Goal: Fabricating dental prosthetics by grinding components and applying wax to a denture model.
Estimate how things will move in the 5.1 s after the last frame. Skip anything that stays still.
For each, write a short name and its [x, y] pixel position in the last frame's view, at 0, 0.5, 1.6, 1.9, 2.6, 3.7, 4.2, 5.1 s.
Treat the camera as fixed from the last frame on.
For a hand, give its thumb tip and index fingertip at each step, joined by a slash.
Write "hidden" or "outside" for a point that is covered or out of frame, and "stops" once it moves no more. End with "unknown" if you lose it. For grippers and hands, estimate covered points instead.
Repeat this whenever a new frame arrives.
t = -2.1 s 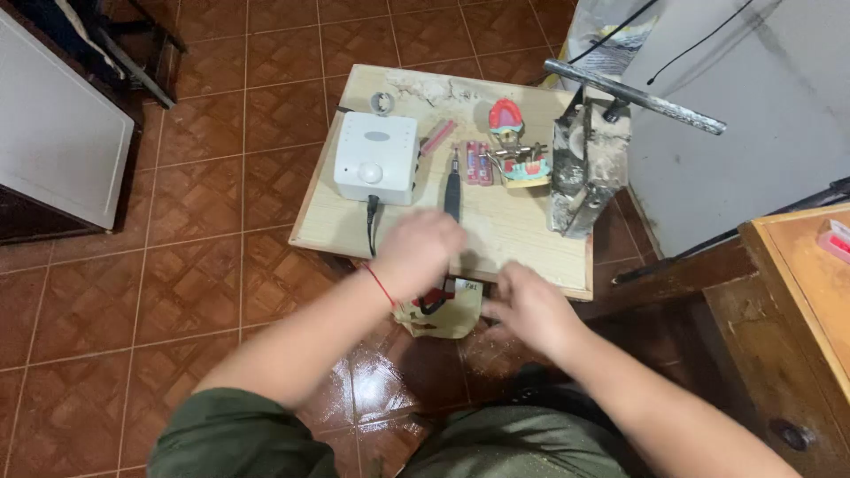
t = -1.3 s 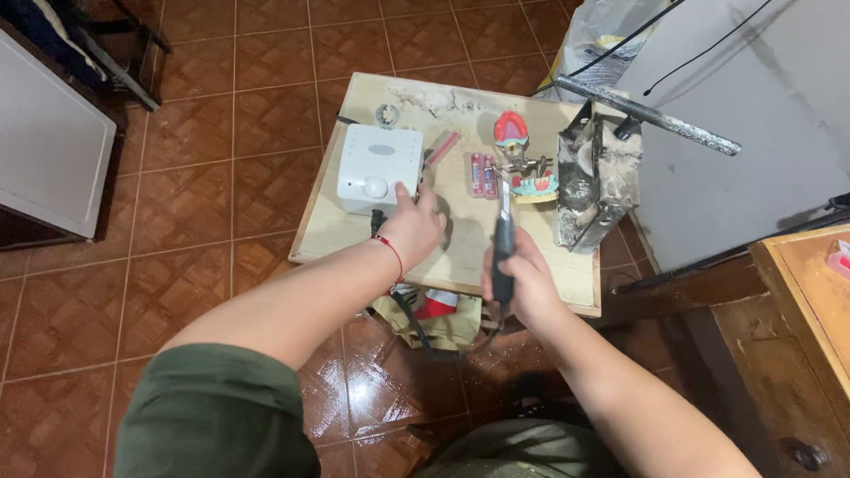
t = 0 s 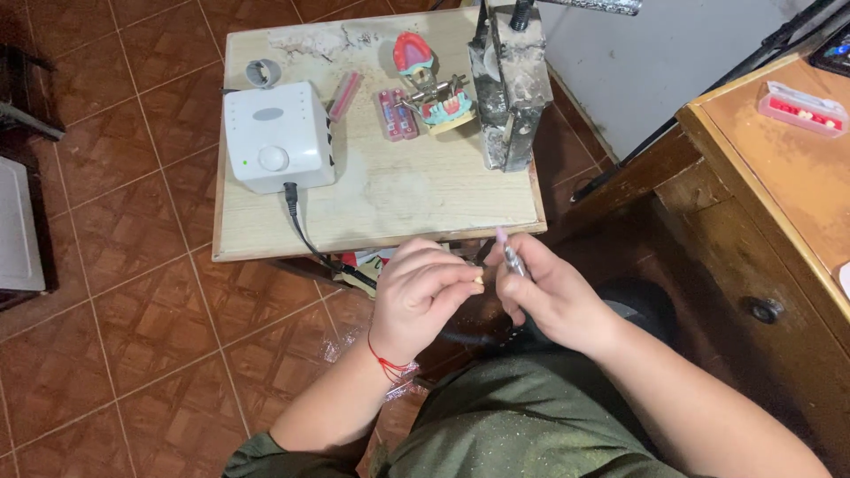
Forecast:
right hand: [498, 279]/[488, 270] [475, 290]/[502, 294] [484, 285]/[495, 285] [481, 283]/[495, 281] [481, 289]/[497, 279] [492, 280]/[500, 296] [480, 287]/[509, 291] [483, 289]/[506, 289]

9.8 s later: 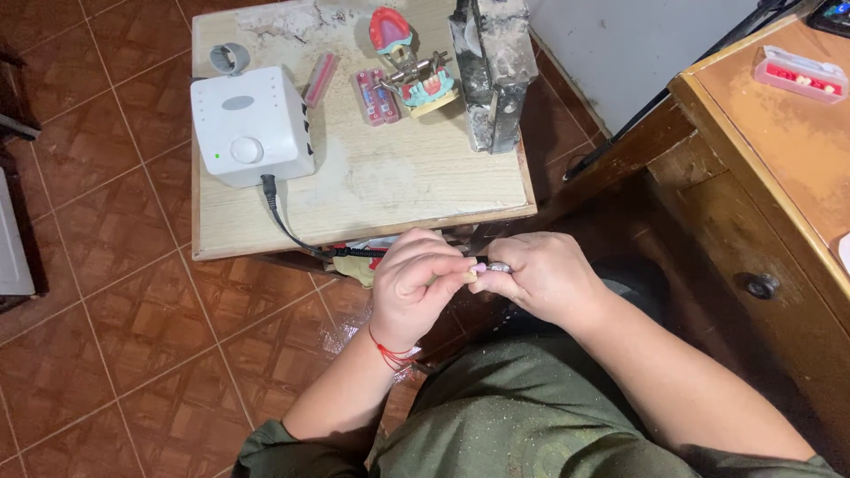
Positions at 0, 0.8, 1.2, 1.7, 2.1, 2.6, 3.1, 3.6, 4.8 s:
black rotary grinding handpiece: [505, 268] [502, 271] [502, 272] [522, 259] [514, 261] [500, 255] [484, 226] [374, 192] [402, 196]
left hand: [474, 268]/[474, 264] [475, 272]/[472, 267] [475, 272]/[472, 267] [465, 258]/[466, 251] [472, 271]/[477, 259] [457, 265]/[466, 258] [319, 166]/[320, 170] [422, 255]/[420, 248] [522, 175]/[513, 176]
right hand: [469, 278]/[494, 268] [468, 284]/[487, 275] [466, 281]/[484, 272] [479, 260]/[477, 263] [478, 274]/[476, 275] [479, 267]/[476, 265] [459, 238]/[477, 225] [375, 174]/[387, 158] outside

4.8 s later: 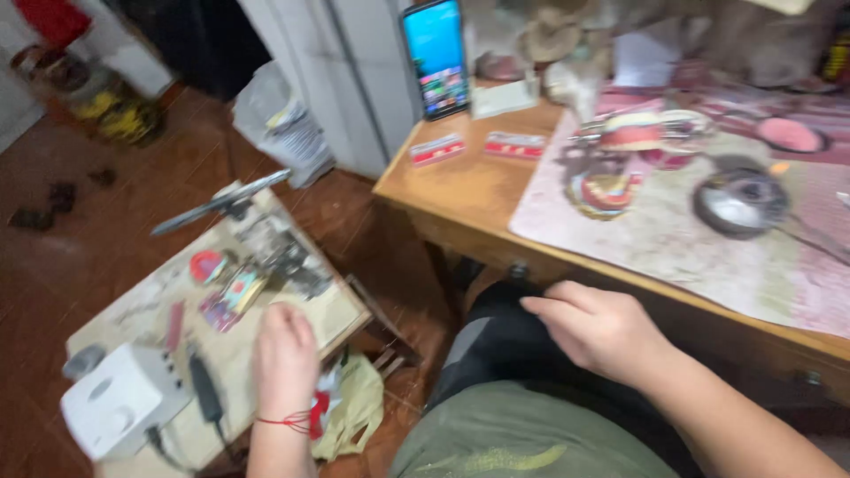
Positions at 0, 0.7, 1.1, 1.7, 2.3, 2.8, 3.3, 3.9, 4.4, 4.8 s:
denture model on articulator: [618, 162] [618, 162] [618, 162] [618, 162] [612, 158] [668, 182] [650, 190] [645, 195] stops
metal wax spatula: [813, 231] [813, 231] [814, 232] [822, 223] [836, 226] [829, 232] [822, 229] [817, 224] stops
left hand: [294, 315]/[297, 317] [790, 261]/[767, 265] [794, 243]/[813, 238] [569, 165]/[534, 112] [626, 136]/[625, 115] [698, 163]/[709, 141] [674, 173]/[691, 151] [658, 170]/[691, 157] [662, 172]/[691, 158] [656, 169]/[690, 158]
right hand: [551, 313]/[528, 304] outside outside outside/[833, 238] [816, 205]/[820, 188] [832, 220]/[803, 210] [825, 221]/[798, 211] [822, 225]/[802, 215] [823, 219]/[798, 213] [825, 217]/[797, 213]

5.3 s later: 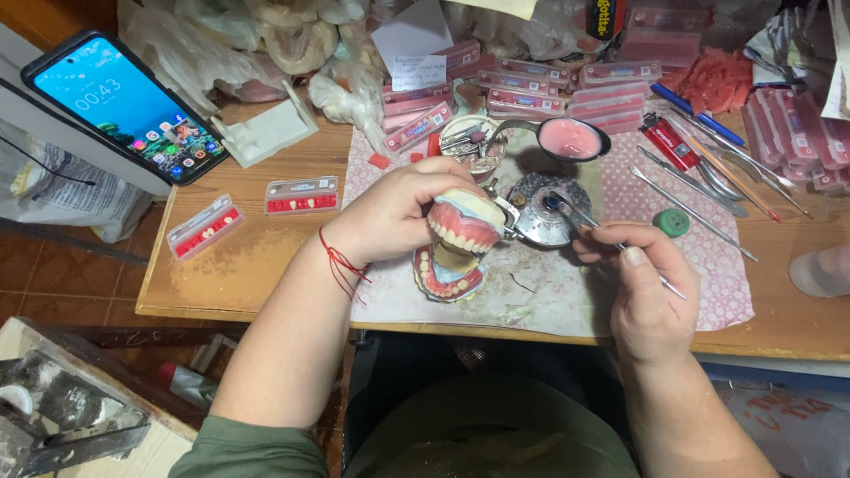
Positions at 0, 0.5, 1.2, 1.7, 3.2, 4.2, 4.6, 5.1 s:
metal wax spatula: [618, 246] [618, 246] [618, 245] [618, 246] [500, 314] [497, 315] [506, 306] [667, 179]
left hand: [465, 221]/[490, 207] [466, 220]/[489, 205] [464, 223]/[489, 207] [468, 224]/[489, 206] [432, 223]/[486, 203] [428, 225]/[486, 204] [432, 223]/[487, 205] [467, 214]/[474, 193]
right hand: [628, 249]/[602, 236] [627, 249]/[601, 236] [628, 249]/[600, 236] [626, 249]/[600, 235] [523, 361]/[501, 324] [520, 359]/[494, 324] [533, 351]/[507, 315] [692, 174]/[662, 164]

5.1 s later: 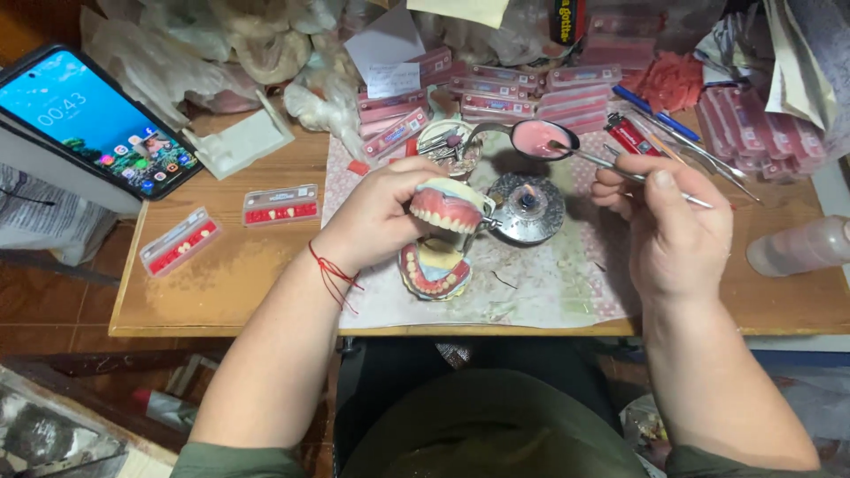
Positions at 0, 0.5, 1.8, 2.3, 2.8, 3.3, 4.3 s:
metal wax spatula: [632, 175] [617, 183] [613, 181] [534, 280] [536, 303] [518, 314] [647, 207]
right hand: [654, 170]/[627, 161] [631, 184]/[611, 172] [648, 188]/[617, 175] [573, 282]/[537, 270] [553, 318]/[528, 301] [537, 339]/[510, 315] [662, 210]/[640, 193]

